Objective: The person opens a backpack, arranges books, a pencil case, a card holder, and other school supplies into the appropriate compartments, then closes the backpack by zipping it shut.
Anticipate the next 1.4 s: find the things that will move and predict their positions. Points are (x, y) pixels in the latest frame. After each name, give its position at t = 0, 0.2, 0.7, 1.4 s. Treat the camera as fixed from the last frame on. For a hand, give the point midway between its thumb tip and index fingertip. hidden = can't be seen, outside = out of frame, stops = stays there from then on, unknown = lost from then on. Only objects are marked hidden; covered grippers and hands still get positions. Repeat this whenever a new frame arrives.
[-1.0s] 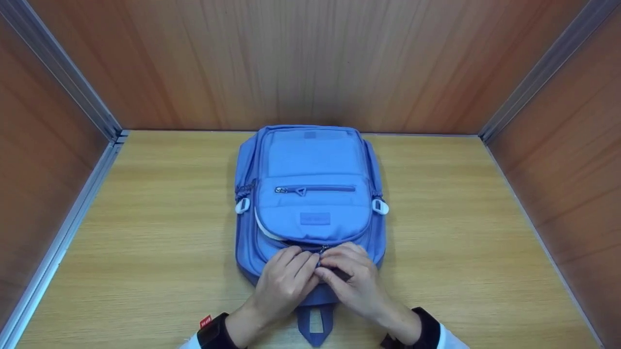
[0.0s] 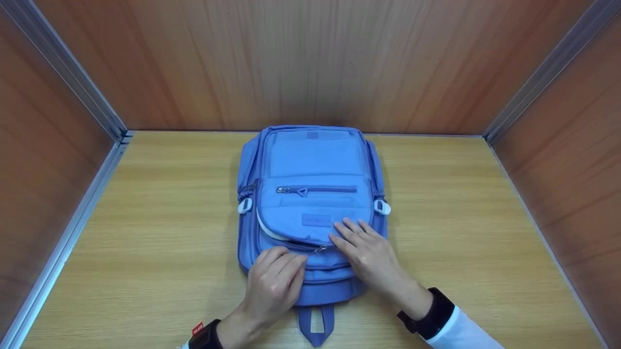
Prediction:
left hand: (301, 259) (290, 258) (259, 245) unknown

